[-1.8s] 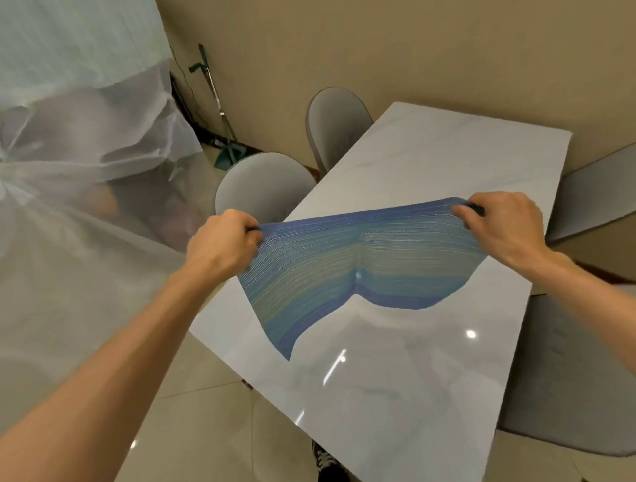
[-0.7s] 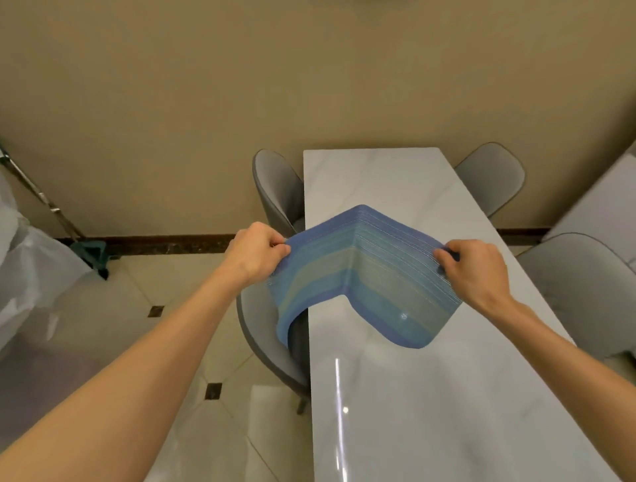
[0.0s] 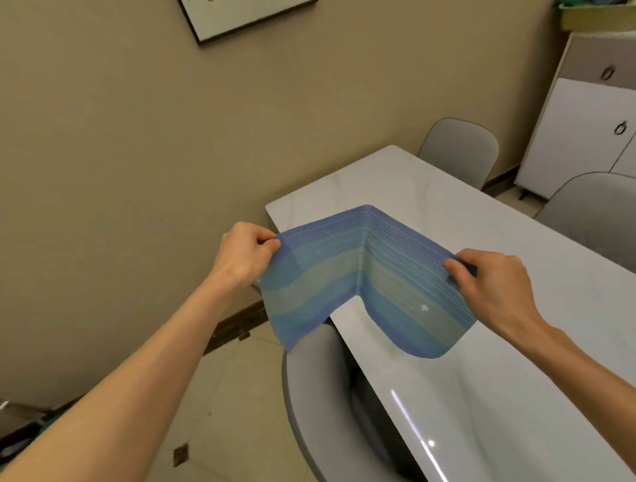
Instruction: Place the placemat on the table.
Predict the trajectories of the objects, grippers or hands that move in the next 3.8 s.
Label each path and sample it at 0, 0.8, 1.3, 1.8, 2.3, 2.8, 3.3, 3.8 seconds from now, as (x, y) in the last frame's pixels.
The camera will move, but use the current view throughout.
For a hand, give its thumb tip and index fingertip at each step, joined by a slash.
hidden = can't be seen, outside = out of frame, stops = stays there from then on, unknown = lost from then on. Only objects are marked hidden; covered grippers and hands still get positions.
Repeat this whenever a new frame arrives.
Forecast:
blue striped placemat: (363, 258) (355, 197) (330, 240) (334, 241) (330, 238) stops
left hand: (271, 240)/(267, 255) (289, 162)/(289, 164) (270, 224)/(271, 224) (273, 225)/(281, 221) (283, 231)/(295, 218) (303, 251)/(310, 235) (323, 265)/(326, 262) (433, 408)/(426, 387)
right hand: (451, 258)/(450, 277) (371, 188)/(367, 186) (326, 280)/(329, 269) (317, 280)/(325, 275) (318, 294)/(323, 276) (313, 301)/(320, 282) (341, 288)/(346, 283) (478, 461)/(483, 474)

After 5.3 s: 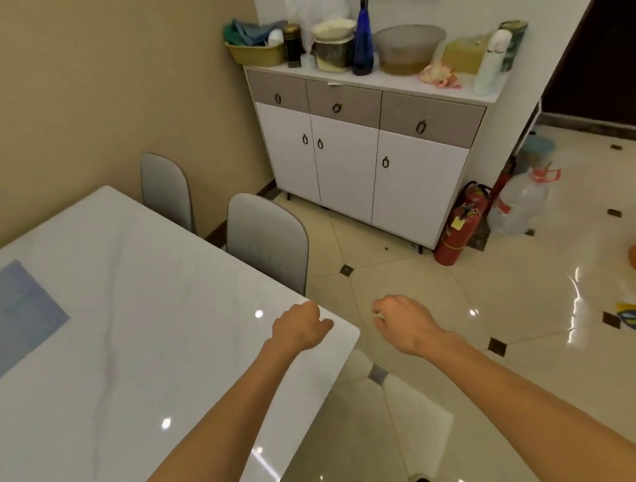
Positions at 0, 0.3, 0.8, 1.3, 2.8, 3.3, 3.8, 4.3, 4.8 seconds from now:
blue striped placemat: (258, 30) (258, 30) (258, 30) (258, 30) (258, 30) (251, 27) (163, 17) (122, 87) (38, 137)
left hand: (330, 316)/(316, 324) (350, 250)/(341, 259) (348, 158)/(339, 168) (310, 97)/(301, 106) (251, 36)/(247, 35) (230, 2)/(228, 10) (152, 15)/(156, 30) (83, 94)/(92, 99) (20, 140)/(39, 138)
right hand: (380, 312)/(382, 319) (386, 241)/(387, 247) (364, 147)/(370, 151) (317, 90)/(320, 93) (260, 33)/(261, 33) outside outside (87, 57)/(88, 56) (27, 119)/(32, 125)

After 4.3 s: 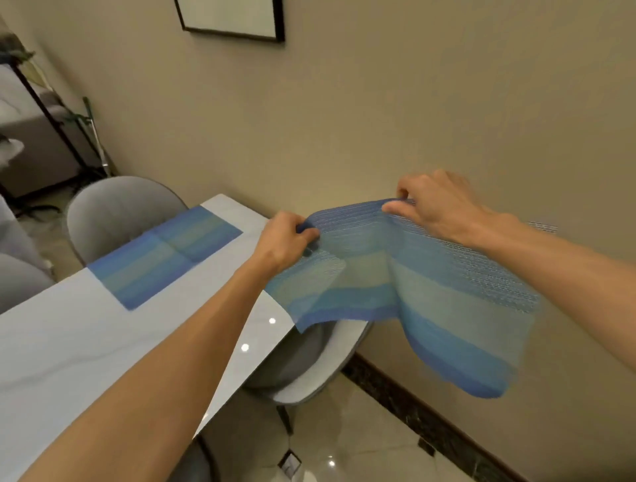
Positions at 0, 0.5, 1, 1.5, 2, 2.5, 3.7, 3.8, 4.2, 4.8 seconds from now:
blue striped placemat: (390, 266) (239, 218) (243, 288) (251, 304) (250, 305) (265, 304) stops
left hand: (313, 232)/(315, 243) (182, 217)/(182, 233) (230, 367)/(225, 335) (239, 379)/(231, 352) (245, 379)/(228, 357) (283, 336)/(266, 315) (573, 353)/(544, 351) outside outside outside
right hand: (381, 205)/(402, 201) (271, 193)/(268, 200) (301, 275)/(286, 276) (300, 308)/(295, 295) (302, 304)/(295, 286) (302, 308)/(299, 290) (599, 358)/(599, 355) outside outside outside

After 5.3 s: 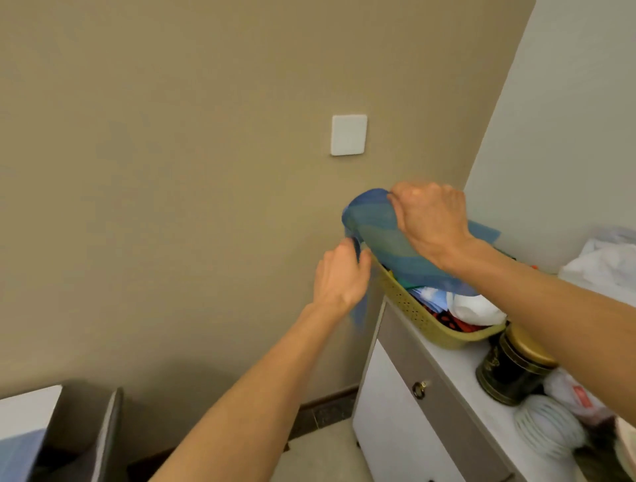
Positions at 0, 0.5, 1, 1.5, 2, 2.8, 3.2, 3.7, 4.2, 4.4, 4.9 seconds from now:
blue striped placemat: (393, 238) (203, 346) outside hidden hidden hidden hidden hidden hidden hidden hidden
left hand: (365, 248)/(357, 255) (122, 353)/(124, 382) unknown
right hand: (398, 195)/(410, 209) (222, 280)/(235, 288) outside unknown

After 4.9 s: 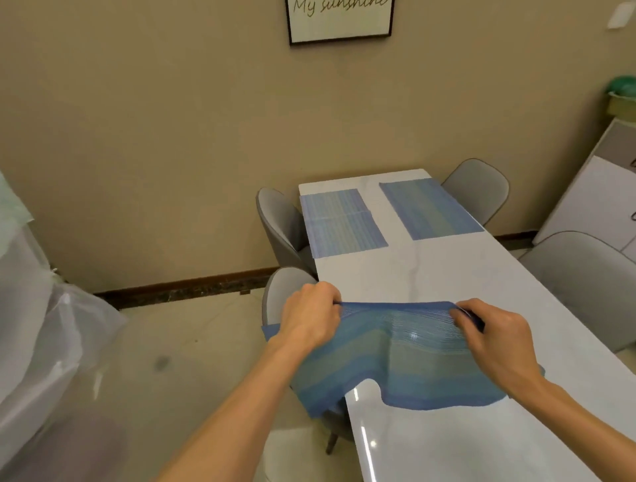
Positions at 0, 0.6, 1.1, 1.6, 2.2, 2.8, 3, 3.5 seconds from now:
blue striped placemat: (390, 350) (373, 283) (380, 259) (413, 247) (390, 296) (380, 312) (381, 319) (380, 321)
left hand: (333, 300)/(335, 312) (346, 238)/(345, 247) (374, 224)/(369, 229) (413, 209)/(411, 216) (343, 274)/(343, 281) (315, 285)/(322, 289) (310, 289)/(320, 293) (317, 307)/(340, 306)
right hand: (457, 314)/(453, 314) (438, 290)/(431, 293) (421, 287)/(412, 285) (471, 292)/(461, 293) (378, 378)/(383, 363) (337, 409)/(352, 398) (336, 419)/(353, 410) (337, 384)/(356, 390)

